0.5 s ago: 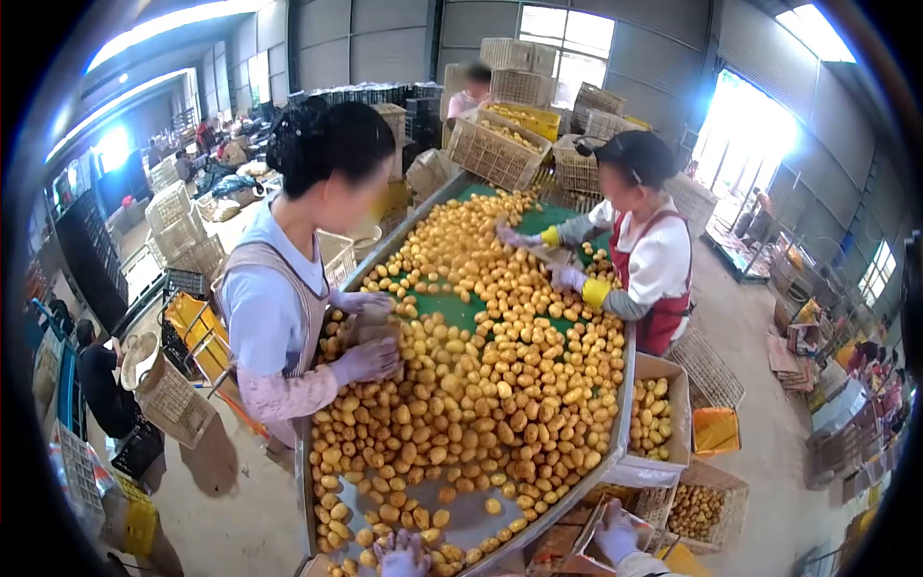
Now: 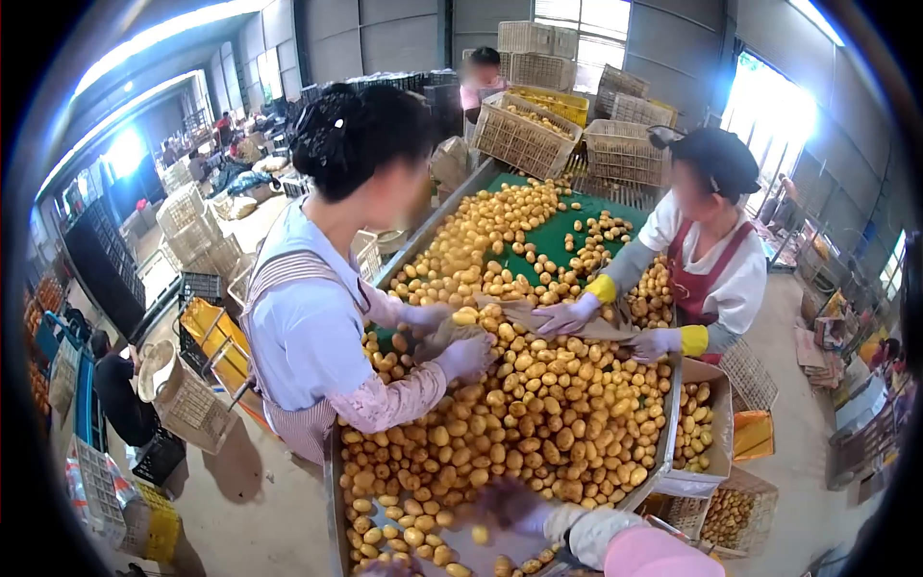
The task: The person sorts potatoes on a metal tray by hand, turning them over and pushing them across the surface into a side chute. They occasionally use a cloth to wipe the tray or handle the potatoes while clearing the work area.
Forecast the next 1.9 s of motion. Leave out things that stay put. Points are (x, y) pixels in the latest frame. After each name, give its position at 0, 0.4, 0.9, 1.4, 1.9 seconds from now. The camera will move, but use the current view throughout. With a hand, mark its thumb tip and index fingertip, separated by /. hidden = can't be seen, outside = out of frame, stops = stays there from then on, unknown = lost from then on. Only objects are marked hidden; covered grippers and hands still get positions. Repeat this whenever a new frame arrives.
bunch of yellow potatoes: (440, 545) (442, 546) (455, 554) (439, 555) (446, 563)
left hand: outside/(406, 569) (412, 517)/(392, 497) outside/(428, 571) (399, 506)/(399, 483) (416, 539)/(412, 522)
right hand: (482, 533)/(462, 513) (460, 538)/(442, 515) (514, 533)/(501, 515) (422, 494)/(417, 483) (448, 509)/(438, 502)

